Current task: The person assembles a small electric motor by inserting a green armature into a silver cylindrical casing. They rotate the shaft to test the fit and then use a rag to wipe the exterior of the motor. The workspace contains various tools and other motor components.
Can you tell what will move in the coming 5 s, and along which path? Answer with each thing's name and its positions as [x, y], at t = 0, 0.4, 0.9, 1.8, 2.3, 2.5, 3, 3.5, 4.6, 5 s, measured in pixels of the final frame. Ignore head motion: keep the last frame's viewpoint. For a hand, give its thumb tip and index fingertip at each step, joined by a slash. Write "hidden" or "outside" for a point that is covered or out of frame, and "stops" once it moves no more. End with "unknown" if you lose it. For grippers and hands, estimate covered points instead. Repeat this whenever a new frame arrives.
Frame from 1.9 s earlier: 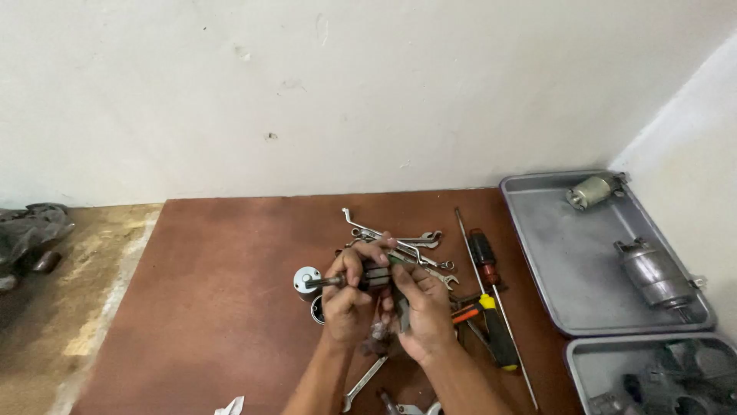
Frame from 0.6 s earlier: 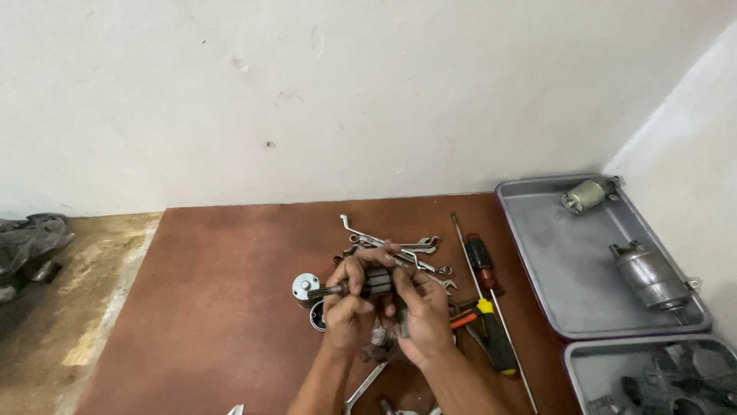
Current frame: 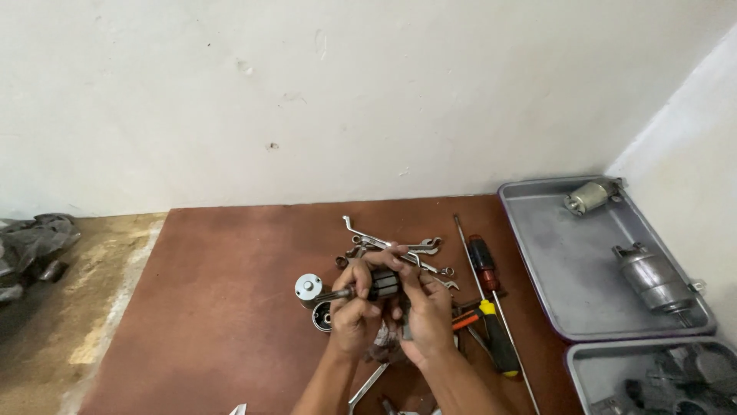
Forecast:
motor armature with steel shaft: [375, 286] [367, 283] [363, 282] [364, 287] [363, 289] [363, 289] [366, 288] [357, 288] [367, 283] [364, 287]
small grey piece of sandpaper: [405, 319] [401, 316] [398, 288] [396, 304] [394, 309] [393, 313] [393, 307] [390, 305] [394, 274] [390, 271]
left hand: [370, 311]/[359, 293] [363, 307]/[351, 292] [366, 300]/[348, 217] [365, 285]/[368, 285] [367, 297]/[362, 287] [367, 298]/[359, 289] [375, 299]/[365, 291] [363, 296]/[354, 279] [357, 266]/[378, 240] [363, 279]/[371, 235]
right hand: [402, 274]/[397, 276] [395, 282]/[393, 280] [394, 287]/[392, 278] [388, 284]/[383, 280] [387, 284]/[384, 283] [386, 283]/[382, 280] [391, 281]/[386, 284] [382, 287]/[375, 279] [395, 276]/[388, 266] [388, 278]/[381, 269]

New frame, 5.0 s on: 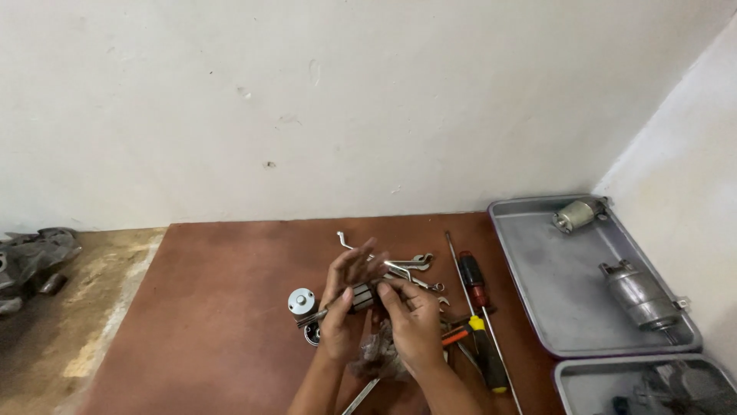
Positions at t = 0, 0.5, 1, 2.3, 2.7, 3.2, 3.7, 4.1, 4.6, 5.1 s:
motor armature with steel shaft: [356, 300] [356, 303] [359, 304] [365, 298] [358, 293] [360, 297] [363, 304] [364, 306] stops
small grey piece of sandpaper: [382, 285] [380, 287] [384, 287] [393, 280] [395, 275] [392, 278] stops
left hand: [354, 292]/[362, 249] [357, 301]/[364, 250] [373, 317]/[370, 266] [387, 316]/[380, 262] [380, 307]/[376, 265] [380, 311]/[376, 269] [385, 318]/[381, 282] [387, 320]/[381, 294] [389, 324]/[383, 302] [392, 325]/[383, 305]
right hand: [380, 291]/[373, 283] [380, 293]/[373, 284] [380, 295]/[373, 289] [386, 284]/[383, 274] [393, 283]/[387, 273] [387, 285]/[381, 274] [387, 290]/[384, 281] [384, 288]/[382, 282] [386, 288]/[384, 286] [388, 286]/[387, 288]

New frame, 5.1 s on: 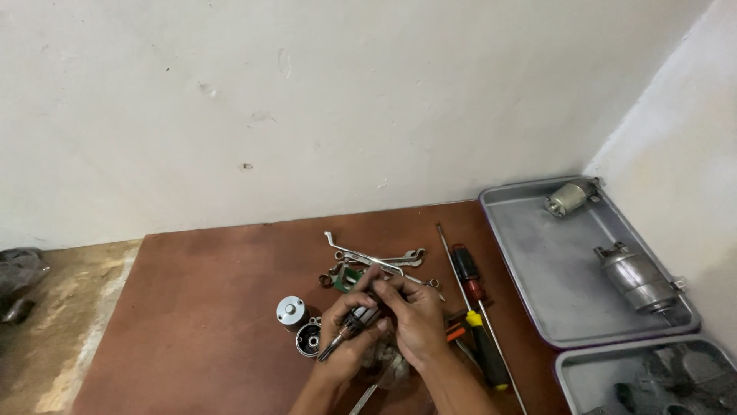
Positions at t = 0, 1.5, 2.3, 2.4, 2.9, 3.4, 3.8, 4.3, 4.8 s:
motor armature with steel shaft: [358, 318] [352, 299] [361, 305] [357, 305] [358, 305] [348, 295] [345, 293] [348, 293] [352, 294]
small grey piece of sandpaper: [381, 282] [393, 294] [402, 293] [400, 292] [400, 291] [394, 276] [383, 286] [394, 297] [396, 292]
left hand: [386, 331]/[376, 312] [354, 306]/[372, 275] [380, 315]/[381, 279] [373, 315]/[376, 278] [374, 316]/[377, 280] [343, 297]/[367, 273] [329, 290]/[361, 274] [346, 294]/[363, 268] [374, 301]/[362, 265]
right hand: [380, 289]/[379, 291] [377, 290]/[372, 285] [382, 285]/[382, 294] [381, 288]/[379, 291] [380, 287]/[378, 293] [389, 281]/[386, 266] [380, 288]/[374, 279] [380, 297]/[368, 274] [383, 290]/[376, 270]

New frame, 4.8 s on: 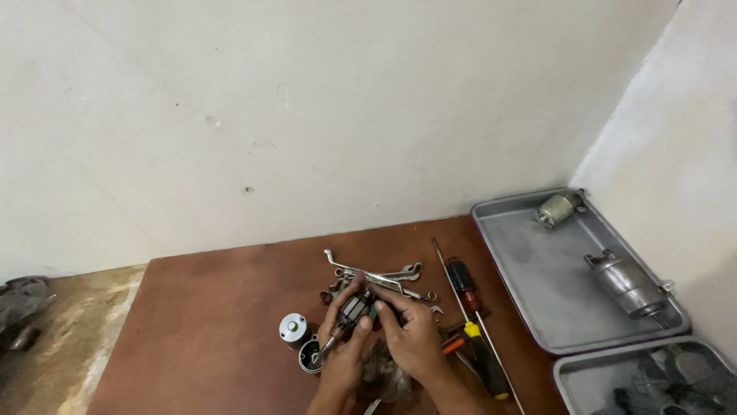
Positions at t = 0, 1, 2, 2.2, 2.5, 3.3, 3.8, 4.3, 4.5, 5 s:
motor armature with steel shaft: [350, 312] [356, 319] [351, 318] [354, 318] [348, 311] [341, 308] [342, 308] [339, 304] [347, 307] [332, 308]
small grey piece of sandpaper: [393, 309] [398, 310] [395, 313] [394, 312] [390, 308] [377, 297] [382, 299] [404, 305] [391, 313] [400, 307]
left hand: [372, 319]/[359, 284] [377, 327]/[367, 293] [376, 323]/[365, 294] [374, 323]/[364, 293] [366, 316]/[356, 288] [355, 310]/[351, 285] [351, 312]/[352, 287] [328, 300]/[352, 288] [347, 308]/[360, 283] [342, 312]/[345, 283]
right hand: [379, 308]/[373, 288] [383, 309]/[373, 294] [384, 315]/[371, 293] [383, 315]/[369, 292] [378, 318]/[364, 286] [380, 322]/[358, 278] [380, 317]/[360, 288] [393, 301]/[387, 279] [375, 313]/[369, 289] [388, 304]/[382, 304]

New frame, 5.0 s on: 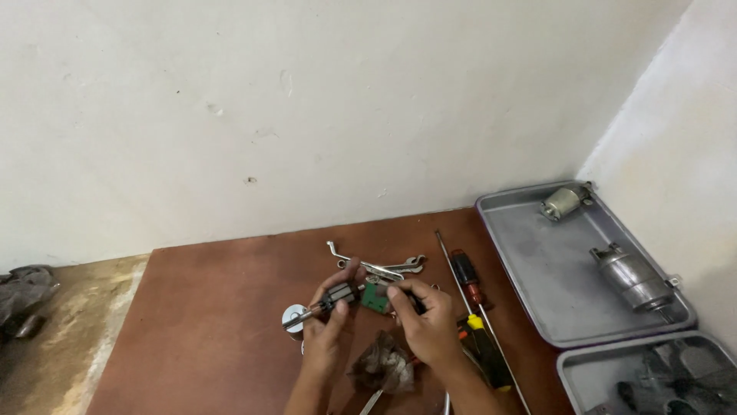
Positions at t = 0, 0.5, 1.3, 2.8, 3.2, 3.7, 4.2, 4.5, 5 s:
motor armature with steel shaft: [335, 297] [356, 304] [354, 302] [394, 279] [384, 287] [361, 304] [344, 317] [345, 326] [346, 317]
silver cylindrical motor casing: [296, 320] [296, 320] [296, 320] [288, 308] [295, 315] [308, 311] [322, 311] [330, 312] [323, 310]
left hand: [346, 302]/[349, 273] [367, 309]/[372, 283] [365, 303]/[368, 288] [277, 286]/[282, 281] [287, 283]/[296, 275] [295, 283]/[299, 277] [309, 288]/[314, 281] [312, 291]/[315, 284] [300, 293]/[304, 286]
right hand: [392, 295]/[386, 295] [387, 298]/[383, 295] [372, 330]/[365, 283] [395, 295]/[398, 270] [385, 305]/[386, 277] [361, 324]/[360, 288] [347, 335]/[349, 300] [347, 339]/[344, 312] [357, 334]/[354, 303]

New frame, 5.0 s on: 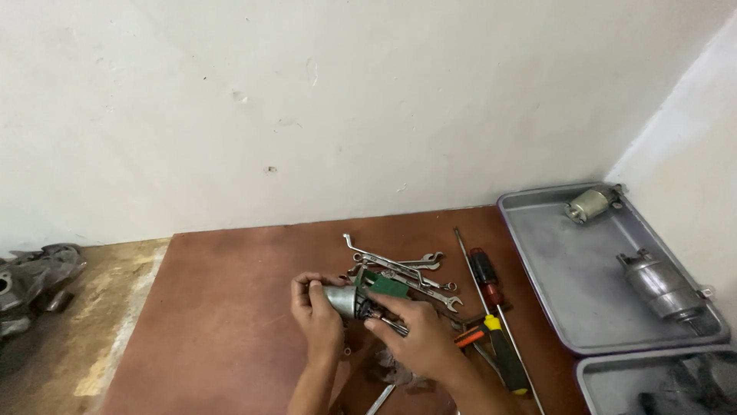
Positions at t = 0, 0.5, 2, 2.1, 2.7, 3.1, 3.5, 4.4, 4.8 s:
motor armature with steel shaft: [364, 309] [365, 311] [366, 312] [364, 311] [368, 325] [362, 332] [361, 349] [348, 321] [350, 321]
silver cylindrical motor casing: [341, 301] [341, 304] [348, 309] [346, 308] [343, 317] [337, 322] [342, 332] [327, 312] [330, 312]
left hand: [318, 283]/[322, 277] [320, 286]/[322, 279] [326, 287]/[333, 283] [326, 289]/[332, 283] [291, 322]/[304, 268] [283, 304]/[300, 265] [283, 299]/[320, 260] [273, 286]/[293, 278] [285, 288]/[299, 284]
right hand: [374, 326]/[372, 296] [380, 328]/[374, 307] [373, 317]/[375, 316] [370, 317]/[372, 317] [363, 334]/[345, 311] [353, 337]/[340, 322] [363, 335]/[352, 349] [354, 334]/[354, 319] [355, 336]/[356, 318]

